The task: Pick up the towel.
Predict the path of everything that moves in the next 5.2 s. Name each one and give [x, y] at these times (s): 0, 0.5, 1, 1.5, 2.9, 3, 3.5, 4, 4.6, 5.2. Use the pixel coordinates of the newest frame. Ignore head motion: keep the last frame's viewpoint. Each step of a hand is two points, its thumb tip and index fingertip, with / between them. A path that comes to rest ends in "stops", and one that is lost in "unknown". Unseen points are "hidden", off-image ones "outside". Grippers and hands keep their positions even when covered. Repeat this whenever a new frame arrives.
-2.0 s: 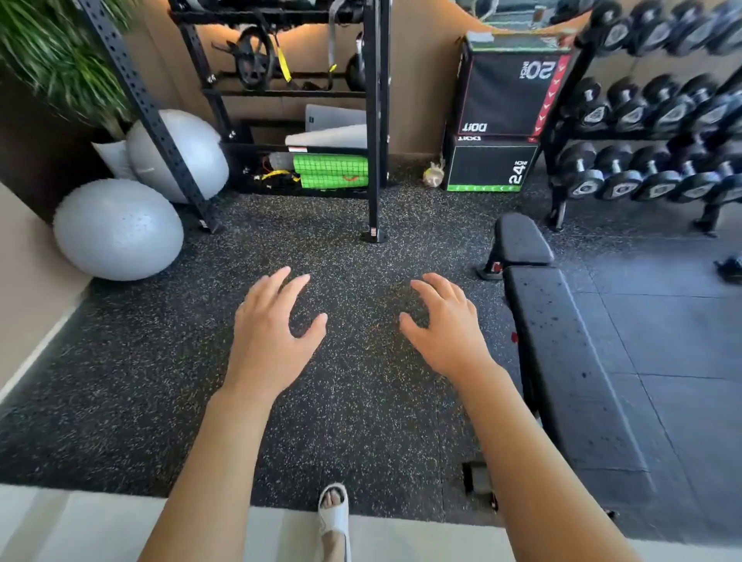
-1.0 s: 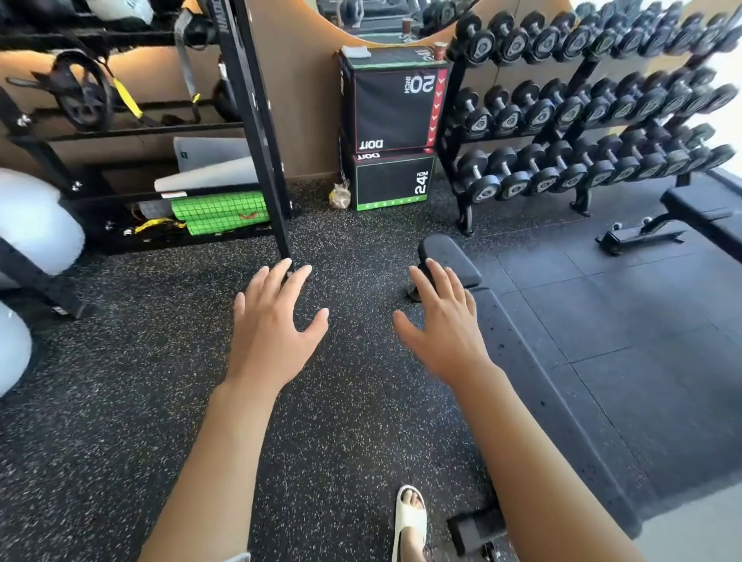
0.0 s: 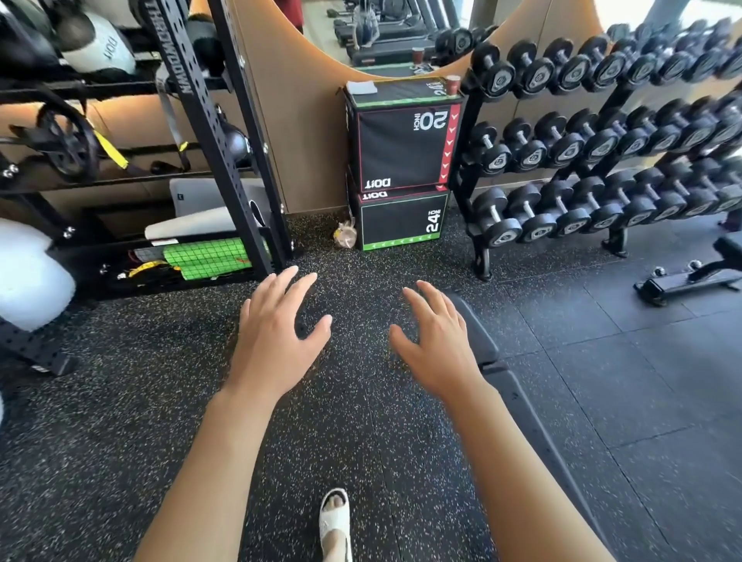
left hand: [326, 315]/[310, 272] [304, 214]/[296, 185] [336, 171]/[328, 149] [375, 134]/[366, 118] [335, 77]/[331, 67] [340, 74]/[336, 65] [369, 58]/[364, 55] [363, 58]/[359, 57] [350, 68]/[347, 67] [354, 80]/[351, 79]
right hand: [393, 323]/[407, 286] [356, 231]/[372, 206] [377, 186]/[389, 167] [410, 145]/[418, 131] [363, 89]/[370, 81] [367, 85]/[373, 77] [390, 71]/[395, 65] [382, 72]/[386, 67] [364, 78]/[367, 75] [359, 89]/[359, 89]

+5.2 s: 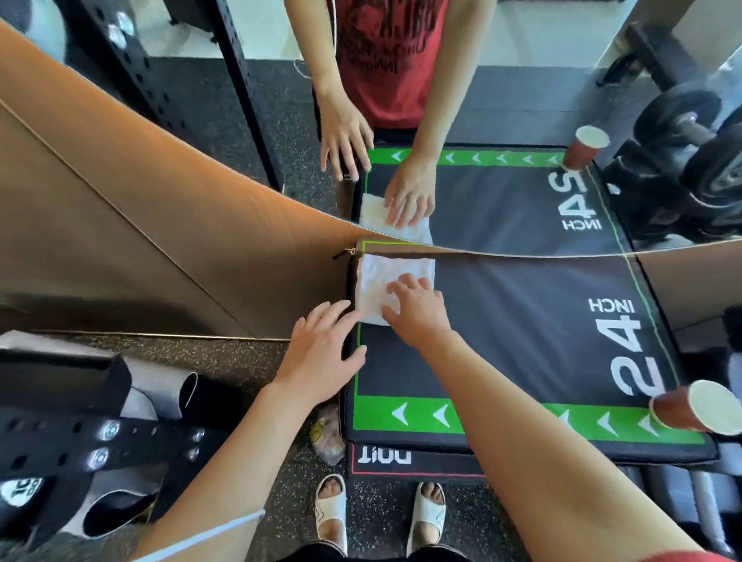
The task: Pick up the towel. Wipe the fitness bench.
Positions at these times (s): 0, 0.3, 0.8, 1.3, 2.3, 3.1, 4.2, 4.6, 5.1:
small white towel: [388, 284] [406, 305] [463, 359] [455, 374] [443, 387] [507, 372] outside outside outside
left hand: [360, 345]/[359, 313] [391, 349]/[389, 318] [442, 392]/[449, 362] [434, 398]/[436, 369] [404, 375]/[412, 355] [476, 354]/[488, 334] outside outside outside
right hand: [386, 307]/[390, 294] [403, 329]/[407, 318] [456, 396]/[459, 377] [446, 404]/[444, 356] [430, 380]/[432, 362] [510, 356]/[521, 352] outside outside unknown

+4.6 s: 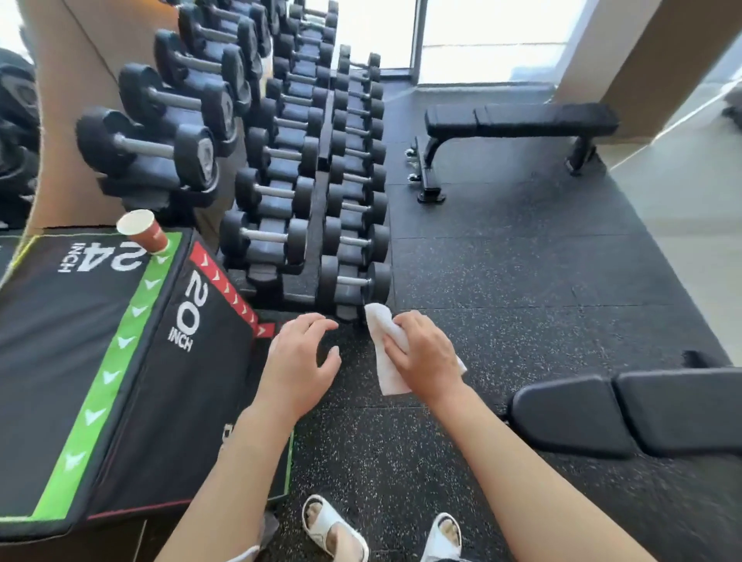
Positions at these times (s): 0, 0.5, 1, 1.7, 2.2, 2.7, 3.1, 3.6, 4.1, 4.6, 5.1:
small white towel: [391, 348] [567, 388] [666, 415] [680, 363] outside outside outside [659, 412] [576, 408] [517, 398] [532, 433]
left hand: [334, 350]/[333, 329] [514, 374]/[511, 349] [614, 376]/[620, 355] [621, 323]/[625, 307] [698, 322]/[697, 305] [716, 356]/[706, 336] [674, 386]/[667, 366] [603, 412]/[599, 395] [542, 418]/[535, 405] [503, 410]/[502, 402] [504, 403]/[509, 400]
right hand: [388, 336]/[397, 331] [570, 373]/[577, 373] [676, 400]/[677, 404] [685, 349]/[695, 353] outside outside outside [659, 402]/[661, 399] [575, 403]/[577, 397] [514, 392]/[519, 390] [529, 426]/[528, 421]

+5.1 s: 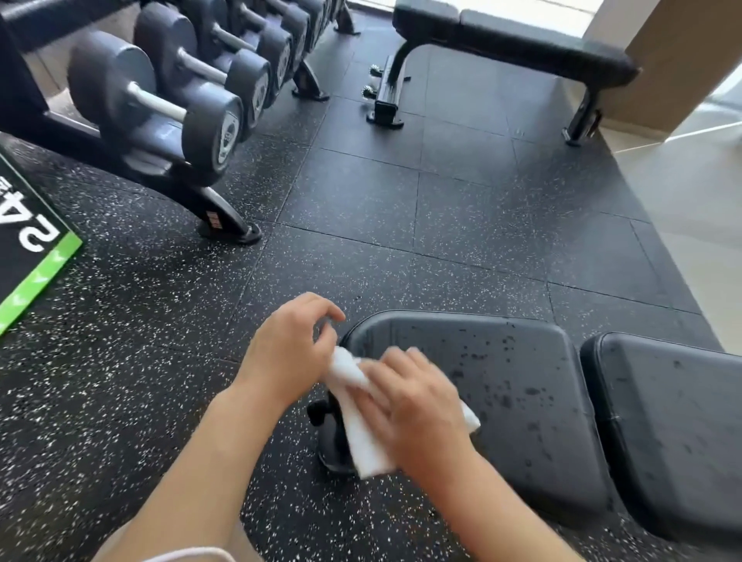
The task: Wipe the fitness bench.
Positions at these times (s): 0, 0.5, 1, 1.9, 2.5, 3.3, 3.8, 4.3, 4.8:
small white towel: [362, 404] [368, 385] [369, 308] [363, 423] [384, 371] [379, 433] [386, 352] [457, 314] [497, 332]
left hand: [323, 327]/[339, 321] [309, 326]/[317, 312] [330, 354]/[343, 343] [325, 362]/[342, 345] [351, 382]/[350, 330] [343, 402]/[348, 336] [343, 344]/[358, 330] [386, 348]/[384, 309] [385, 350]/[383, 308]
right hand: [356, 384]/[364, 375] [367, 364]/[376, 363] [363, 288]/[381, 301] [366, 401]/[370, 391] [385, 356]/[391, 351] [384, 416]/[387, 405] [384, 336]/[390, 339] [453, 294]/[460, 303] [494, 315]/[494, 307]

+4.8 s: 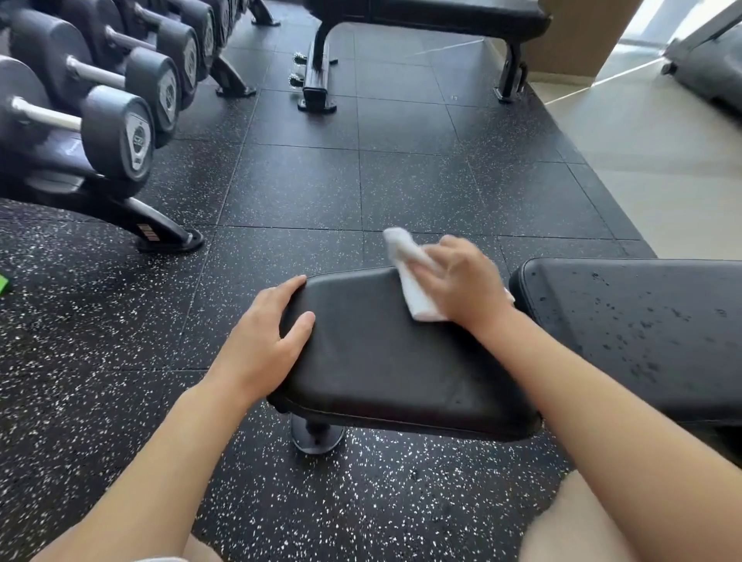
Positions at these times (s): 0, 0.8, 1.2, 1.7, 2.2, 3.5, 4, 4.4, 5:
small white towel: [416, 275] [380, 331] [440, 275] [424, 285] [440, 320] [475, 287] [444, 296] [451, 313] [480, 352]
left hand: [309, 313]/[302, 274] [358, 299]/[351, 273] [364, 305]/[358, 273] [365, 304]/[357, 275] [377, 316]/[388, 288] [367, 300]/[385, 280] stops
right hand: [408, 258]/[411, 253] [374, 327]/[373, 313] [444, 266]/[446, 266] [426, 279]/[430, 275] [443, 313]/[441, 302] [476, 280]/[472, 268] [445, 290]/[442, 283] [454, 310]/[454, 303] [483, 340]/[480, 323]

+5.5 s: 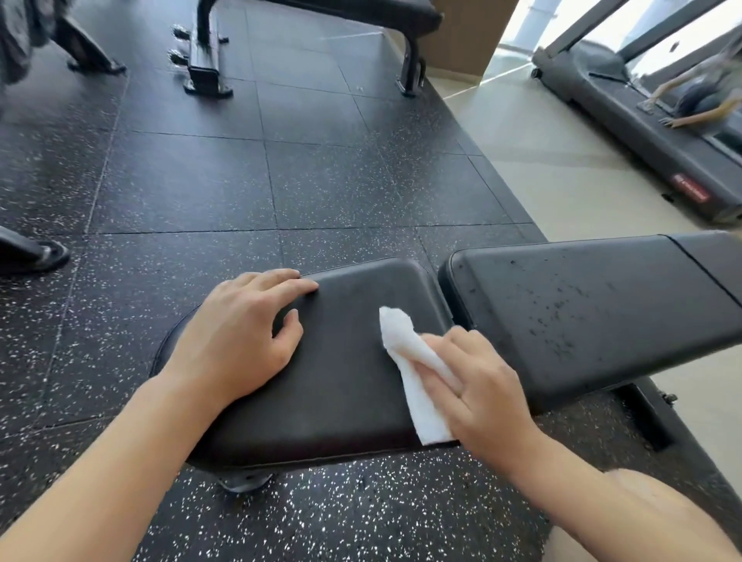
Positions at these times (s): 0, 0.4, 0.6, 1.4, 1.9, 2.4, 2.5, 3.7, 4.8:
small white towel: [416, 371] [331, 268] [276, 368] [226, 371] [298, 308] [321, 283] [282, 316] [352, 304] [399, 288]
left hand: [292, 319]/[311, 291] [252, 318]/[265, 284] [222, 324]/[233, 287] [193, 323]/[219, 292] [191, 321]/[220, 293] [194, 318]/[220, 292] [193, 317]/[220, 292] [200, 315]/[214, 296] [271, 283]/[279, 278]
right hand: [422, 368]/[408, 340] [327, 256]/[336, 255] [281, 361]/[273, 337] [215, 363]/[221, 333] [279, 308]/[307, 286] [309, 277]/[338, 279] [271, 312]/[302, 309] [340, 291]/[370, 303] [387, 283]/[414, 292]

